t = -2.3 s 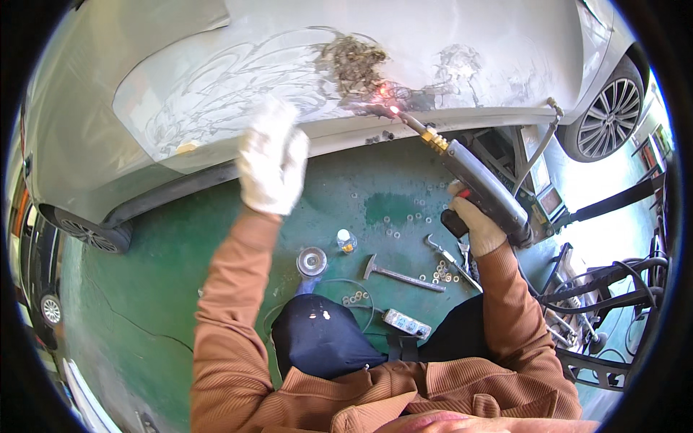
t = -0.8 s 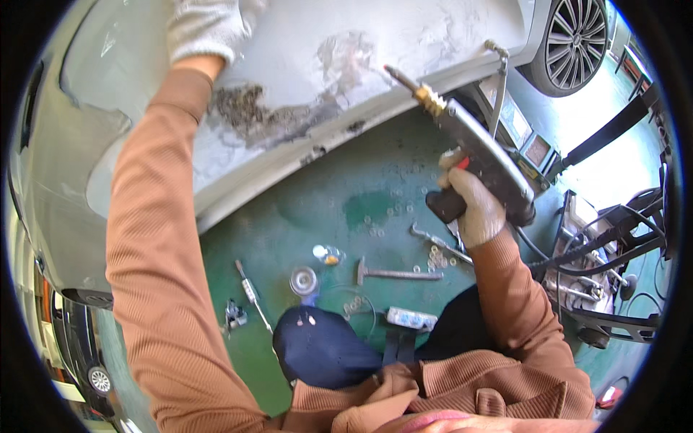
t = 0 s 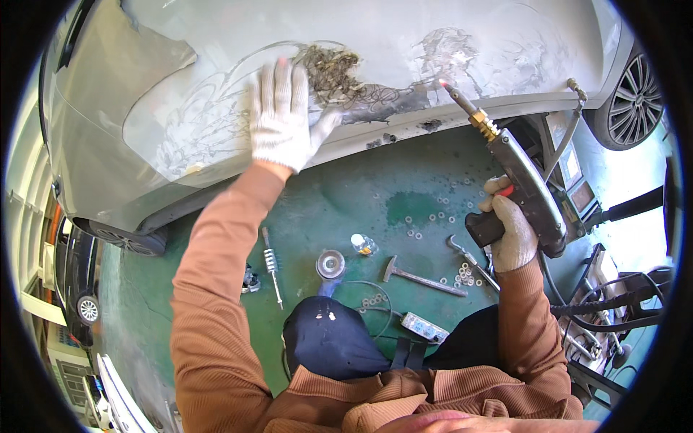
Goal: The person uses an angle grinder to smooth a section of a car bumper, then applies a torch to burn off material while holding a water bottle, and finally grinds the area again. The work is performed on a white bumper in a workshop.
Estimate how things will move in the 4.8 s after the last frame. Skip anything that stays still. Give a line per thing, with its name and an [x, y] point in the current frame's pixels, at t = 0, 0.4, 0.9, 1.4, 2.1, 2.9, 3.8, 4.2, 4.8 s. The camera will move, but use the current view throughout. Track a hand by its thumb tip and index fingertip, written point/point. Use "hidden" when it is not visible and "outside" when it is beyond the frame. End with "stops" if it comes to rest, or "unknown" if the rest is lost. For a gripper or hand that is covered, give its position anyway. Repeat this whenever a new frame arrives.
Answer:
dark welding gun with brass tip: [522, 179] [519, 181] [541, 183] [547, 188] [513, 145] [512, 170] [521, 148] [507, 141] [512, 154]
left hand: [334, 120]/[299, 66] [373, 165]/[359, 103] [456, 83]/[451, 21] outside [379, 221]/[374, 188] [367, 251]/[361, 238] [369, 256]/[362, 239] stops
right hand: [498, 202]/[500, 177] [493, 200]/[493, 181] [516, 192]/[515, 176] [521, 198]/[518, 183] [483, 159]/[483, 158] [484, 175]/[481, 178] [489, 157]/[488, 169] [482, 148]/[485, 145] [478, 164]/[480, 162]

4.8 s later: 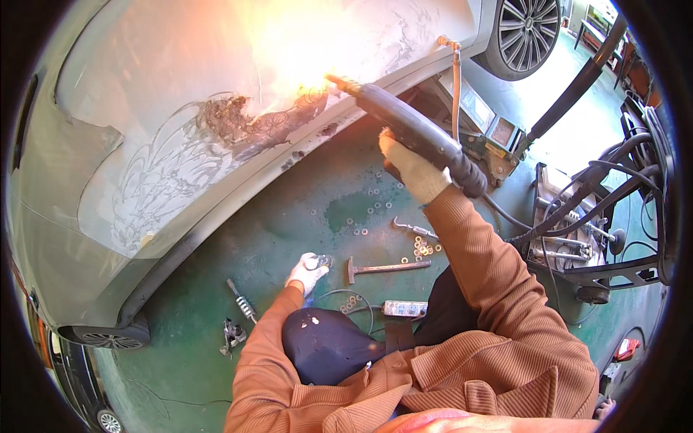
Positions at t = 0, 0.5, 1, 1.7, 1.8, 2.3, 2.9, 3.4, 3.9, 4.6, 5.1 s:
dark welding gun with brass tip: [406, 122] [414, 129] [421, 114] [389, 117] [405, 111] [401, 118] [388, 109] [406, 124] [405, 125] [440, 121] [458, 117]
clear water bottle with white cap: [319, 262] [321, 260] [321, 261] [319, 265] [321, 265] [321, 270] [305, 270] [275, 224] [316, 242] [208, 117] [228, 146]
left hand: [326, 271]/[314, 258] [331, 270]/[318, 258] [330, 274]/[317, 260] [327, 276]/[314, 261] [330, 275]/[318, 260] [329, 278]/[317, 267] [311, 266]/[307, 261] [269, 211]/[271, 203] [321, 231]/[320, 220] [211, 138]/[185, 123] [223, 151]/[194, 135]
right hand: [379, 144]/[381, 142] [390, 153]/[390, 153] [396, 125]/[397, 137] [367, 132]/[369, 134] [376, 134]/[377, 137] [376, 140]/[377, 149] [358, 132]/[360, 134] [379, 141]/[377, 146] [381, 141]/[381, 144] [414, 140]/[410, 132] [435, 128]/[431, 120]

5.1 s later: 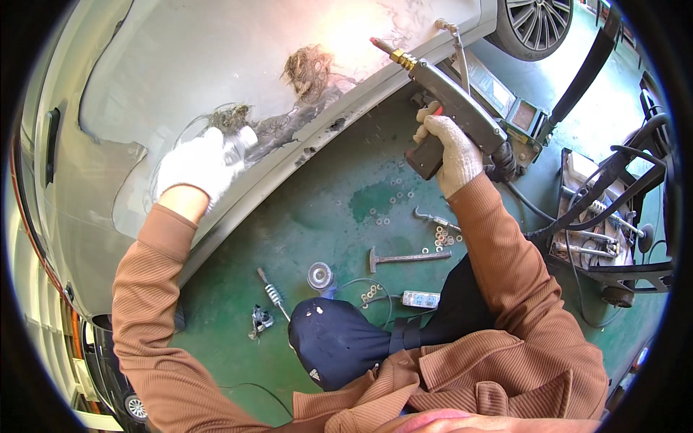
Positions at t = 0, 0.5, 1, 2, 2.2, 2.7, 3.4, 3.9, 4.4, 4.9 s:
dark welding gun with brass tip: [455, 103] [448, 104] [447, 104] [419, 117] [422, 122] [436, 119] [405, 98] [399, 85] [401, 102] [410, 122]
clear water bottle with white cap: [230, 152] [215, 141] [205, 141] [338, 237] [336, 239] [344, 239] [345, 237] stops
left hand: [232, 154]/[207, 142] [232, 158]/[204, 148] [223, 151]/[195, 144] [352, 230]/[339, 220] [350, 232]/[336, 223] [360, 235]/[347, 223] stops
right hand: [430, 116]/[428, 108] [422, 120]/[420, 110] [422, 122]/[419, 112] [402, 144]/[401, 139] [405, 141]/[407, 142] [412, 138]/[413, 135] [383, 118]/[386, 118] [376, 108]/[378, 104] [379, 125]/[383, 120] [395, 139]/[395, 144]

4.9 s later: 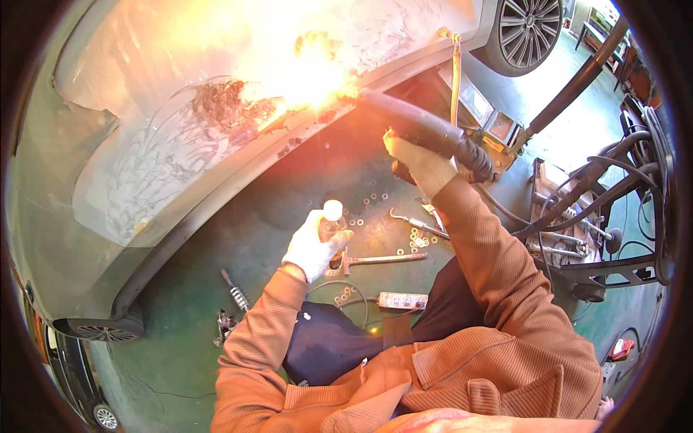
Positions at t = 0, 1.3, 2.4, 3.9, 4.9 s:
dark welding gun with brass tip: [409, 121] [421, 109] [459, 110] [442, 110] [436, 117]
clear water bottle with white cap: [334, 234] [236, 126] [216, 105] [312, 253] [312, 253]
left hand: [350, 235]/[334, 223] [257, 118]/[236, 108] [221, 135]/[190, 119] [287, 116]/[272, 81] unknown
right hand: [392, 136]/[392, 142] [400, 127]/[399, 130] [439, 126]/[430, 122] [426, 132]/[420, 120] [417, 140]/[412, 132]

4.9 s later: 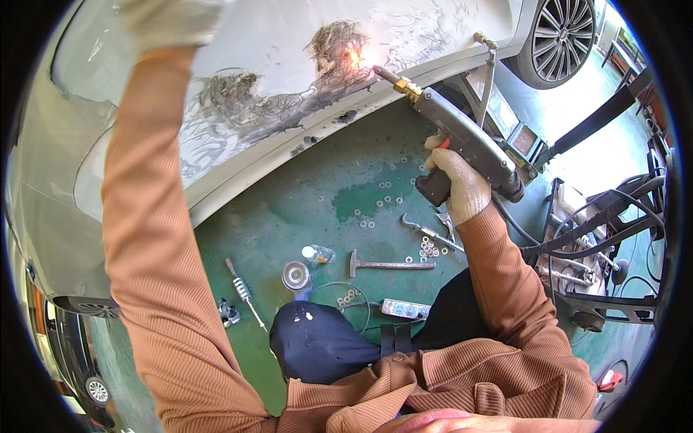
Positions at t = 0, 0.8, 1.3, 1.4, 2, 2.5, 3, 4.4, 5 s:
dark welding gun with brass tip: [460, 131] [459, 137] [465, 135] [472, 132] [514, 135] [502, 139] [486, 146] [352, 184] [335, 193]
blue angle grinder: [298, 285] [298, 285] [298, 285] [298, 285] [298, 285] [298, 285] [298, 285] [299, 298] [275, 305]
right hand: [438, 154]/[433, 144] [439, 153]/[434, 138] [440, 152]/[436, 133] [446, 148]/[444, 130] [487, 145]/[482, 131] [473, 150]/[467, 136] [467, 156]/[461, 140] [372, 179]/[371, 171] [300, 313]/[304, 308]

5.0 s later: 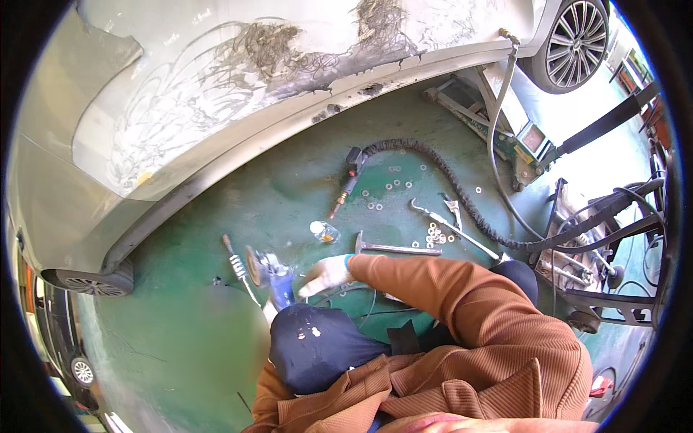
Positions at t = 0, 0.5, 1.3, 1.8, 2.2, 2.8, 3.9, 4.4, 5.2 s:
blue angle grinder: [277, 283] [386, 110] [378, 76] [382, 71] [390, 73] [390, 49] [384, 48] [376, 52] [396, 81]
left hand: [307, 295]/[298, 278] [370, 228]/[347, 164] [448, 186]/[441, 147] [452, 184]/[442, 144] [454, 183]/[441, 142] [450, 167]/[437, 124] [441, 173]/[443, 128] [434, 177]/[438, 133] [442, 190]/[444, 159]
right hand: [306, 291]/[308, 287] [413, 73]/[375, 73] [353, 104]/[394, 84] [356, 99]/[399, 83] [357, 97]/[404, 81] [351, 75]/[403, 61] [345, 73]/[395, 56] [344, 80]/[390, 63] [360, 103]/[403, 87]

